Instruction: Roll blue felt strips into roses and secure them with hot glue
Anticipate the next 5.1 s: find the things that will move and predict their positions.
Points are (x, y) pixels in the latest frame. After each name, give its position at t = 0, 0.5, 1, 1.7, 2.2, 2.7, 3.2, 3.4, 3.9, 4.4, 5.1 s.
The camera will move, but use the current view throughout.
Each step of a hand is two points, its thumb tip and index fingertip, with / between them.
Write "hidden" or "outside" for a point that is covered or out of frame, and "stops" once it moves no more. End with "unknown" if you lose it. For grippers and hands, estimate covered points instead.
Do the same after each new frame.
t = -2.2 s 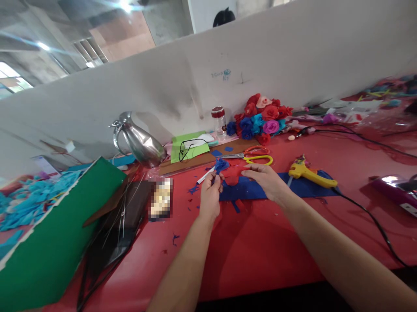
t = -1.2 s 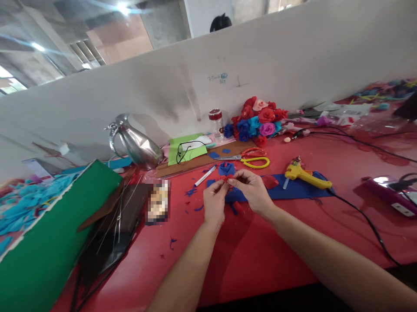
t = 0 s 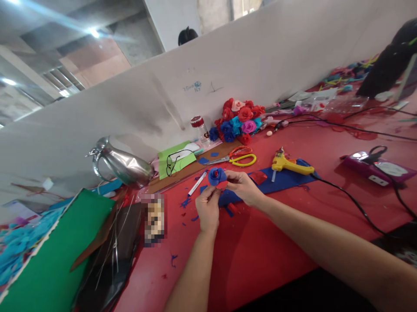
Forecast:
blue felt rose: (217, 177) (222, 176) (213, 174) (223, 177) (228, 180) (229, 181) (230, 181) (229, 181) (226, 179) (185, 174) (211, 173)
yellow hot glue gun: (287, 164) (287, 164) (287, 164) (285, 160) (268, 189) (259, 193) (260, 194) (261, 194) (271, 188) (278, 180) (287, 168)
red felt petal: hidden hidden hidden hidden hidden hidden hidden hidden hidden (227, 191) (234, 181)
left hand: (220, 188)/(223, 188) (220, 188)/(222, 188) (220, 184)/(217, 186) (225, 186)/(224, 189) (228, 190)/(227, 192) (229, 190)/(228, 194) (230, 191)/(229, 194) (231, 191)/(229, 194) (226, 189)/(225, 191) (191, 183)/(191, 186) (214, 184)/(213, 184)
right hand: (218, 185)/(218, 185) (222, 181)/(222, 185) (241, 174)/(236, 176) (293, 166)/(287, 159) (259, 202)/(262, 201) (252, 203)/(254, 199) (252, 201)/(256, 200) (253, 201)/(259, 201) (265, 195)/(267, 192) unknown

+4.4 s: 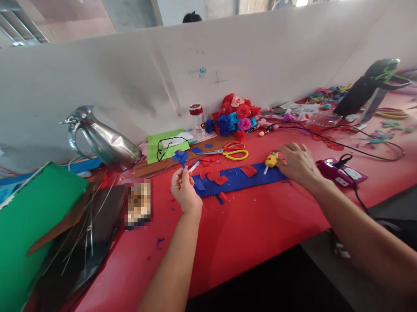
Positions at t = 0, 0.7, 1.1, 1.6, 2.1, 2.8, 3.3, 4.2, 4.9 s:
blue felt rose: (181, 158) (207, 161) (209, 162) (216, 164) (217, 163) (212, 163) (214, 163) (211, 160) (218, 165)
yellow hot glue gun: (269, 171) (278, 162) stops
red felt petal: (222, 179) (228, 171) (225, 165) (217, 171) (216, 171) (217, 169) (216, 167) hidden hidden
left hand: (187, 168)/(186, 171) (209, 171)/(207, 172) (213, 172)/(210, 174) (221, 177)/(217, 179) (221, 175)/(219, 177) (217, 174)/(212, 175) (221, 175)/(216, 177) (217, 173)/(210, 178) (211, 173)/(212, 174)

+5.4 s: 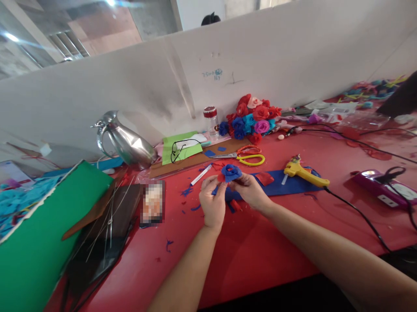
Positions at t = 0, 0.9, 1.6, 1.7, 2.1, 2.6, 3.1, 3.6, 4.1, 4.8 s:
left hand: (225, 180)/(227, 179) (229, 180)/(229, 179) (227, 180)/(228, 181) (228, 180)/(229, 182) (228, 180)/(228, 180) (223, 180)/(224, 182) (225, 179)/(225, 182) (227, 179)/(224, 181) (228, 179)/(225, 180) (216, 176)/(214, 173)

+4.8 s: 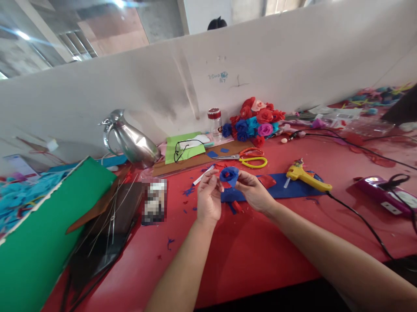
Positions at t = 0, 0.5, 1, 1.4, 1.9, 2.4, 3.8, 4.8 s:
left hand: (219, 176)/(217, 173) (234, 183)/(233, 178) (221, 184)/(225, 181) (219, 189)/(224, 187) (223, 188)/(227, 186) (221, 188)/(227, 189) (229, 184)/(230, 187) (231, 186)/(236, 182)
right hand: (231, 183)/(232, 183) (232, 182)/(231, 182) (236, 177)/(237, 182) (231, 183)/(236, 192) (232, 184)/(234, 193) (233, 181)/(236, 191) (242, 171)/(245, 185) (242, 170)/(244, 179)

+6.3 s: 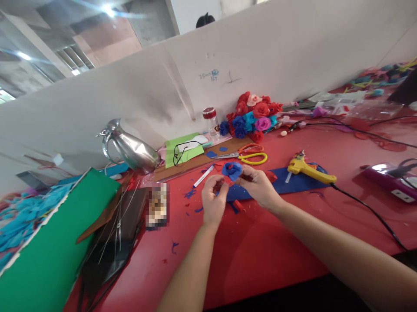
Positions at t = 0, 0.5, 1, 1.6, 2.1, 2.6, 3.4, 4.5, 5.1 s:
blue felt rose: (232, 172) (228, 171) (224, 171) (219, 170) (232, 179) (248, 156) (232, 175) (230, 179) (237, 118)
left hand: (229, 182)/(228, 183) (231, 181)/(227, 182) (232, 182)/(228, 183) (227, 177)/(225, 180) (226, 182)/(228, 182) (234, 184)/(235, 191) (216, 173)/(225, 175) (232, 181)/(232, 174) (230, 185)/(230, 174)
right hand: (230, 178)/(233, 183) (228, 181)/(233, 185) (230, 180)/(233, 188) (230, 182)/(229, 180) (233, 182)/(232, 186) (241, 166)/(244, 171) (239, 179)/(237, 184) (231, 177)/(228, 173) (242, 116)/(237, 114)

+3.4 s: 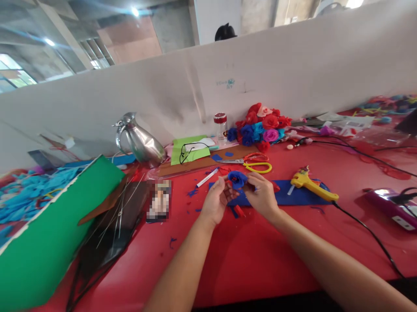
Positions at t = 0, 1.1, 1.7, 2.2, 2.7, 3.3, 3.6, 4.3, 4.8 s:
blue felt rose: (237, 180) (234, 184) (247, 126) (245, 128) stops
yellow hot glue gun: (309, 184) (309, 184) (309, 184) (309, 184) (309, 184) (309, 184) (309, 184) (306, 181) (313, 164)
left hand: (223, 176)/(231, 179) (238, 186)/(237, 179) (234, 190)/(235, 178) (237, 192)/(242, 183) (236, 191)/(241, 183) (198, 180)/(196, 171) (210, 202)/(207, 191) (220, 218)/(227, 217) (233, 223)/(240, 220)
right hand: (244, 184)/(241, 190) (236, 182)/(234, 177) (253, 125)/(248, 123) (244, 116)/(246, 114) (250, 126)/(250, 122) (278, 236)/(265, 237) (288, 229)/(276, 227) (316, 189)/(313, 182) (315, 167)/(311, 163)

